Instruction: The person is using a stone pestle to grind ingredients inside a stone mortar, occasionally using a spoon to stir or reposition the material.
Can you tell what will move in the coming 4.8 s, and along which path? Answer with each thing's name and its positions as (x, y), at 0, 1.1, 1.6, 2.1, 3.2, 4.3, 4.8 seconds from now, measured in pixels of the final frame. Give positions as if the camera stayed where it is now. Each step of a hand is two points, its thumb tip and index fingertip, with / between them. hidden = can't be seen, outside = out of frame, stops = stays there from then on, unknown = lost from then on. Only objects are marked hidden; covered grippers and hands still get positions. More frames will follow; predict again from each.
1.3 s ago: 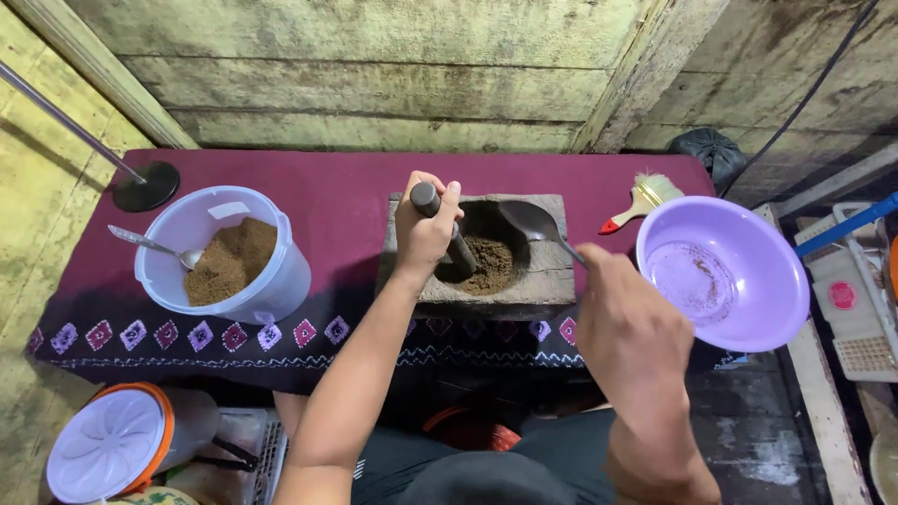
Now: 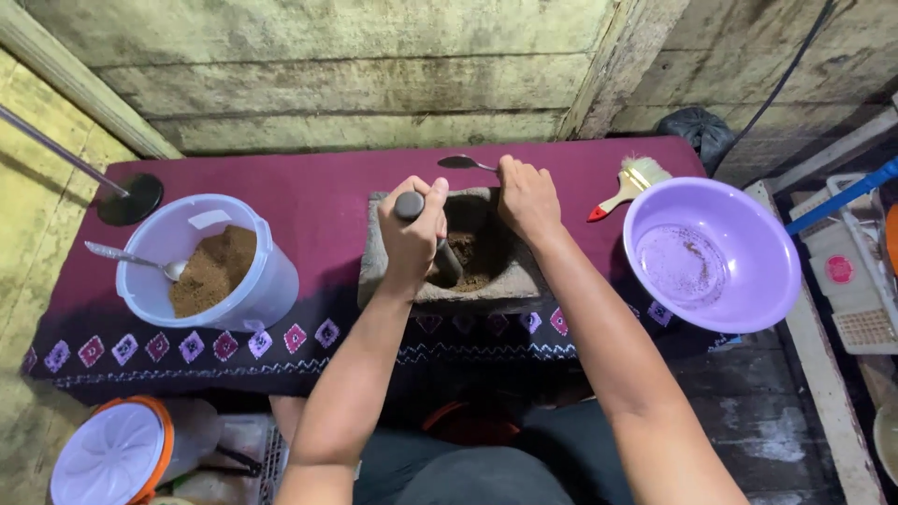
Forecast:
dark stone pestle: (432, 244) (422, 249) (425, 257) (429, 256) (434, 254) (442, 221) (438, 209)
dark metal spoon: (484, 167) (485, 169) (483, 171) (483, 170) (484, 174) (490, 168) (508, 188)
left hand: (443, 180)/(440, 214) (418, 190)/(415, 217) (421, 210)/(425, 237) (423, 202)/(431, 231) (435, 208)/(429, 229) (454, 155)/(446, 176) (444, 148)/(443, 170)
right hand: (506, 176)/(506, 179) (502, 179)/(506, 180) (501, 181)/(506, 182) (502, 181)/(505, 182) (510, 188)/(505, 184) (510, 180)/(510, 180) (538, 203)/(528, 193)

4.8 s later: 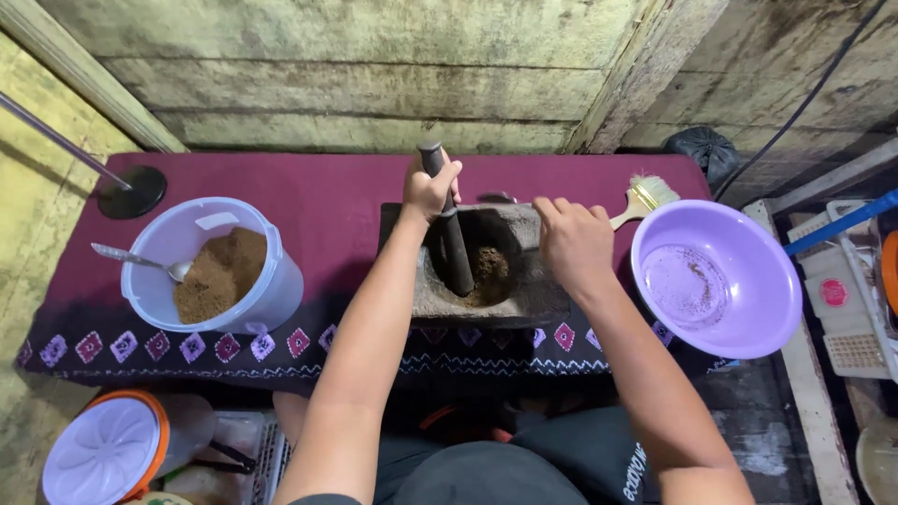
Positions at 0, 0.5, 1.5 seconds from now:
dark metal spoon: (519, 205) (509, 230) (491, 277)
right hand: (548, 221)/(539, 211) (518, 232)/(508, 224) (514, 264)/(522, 276)

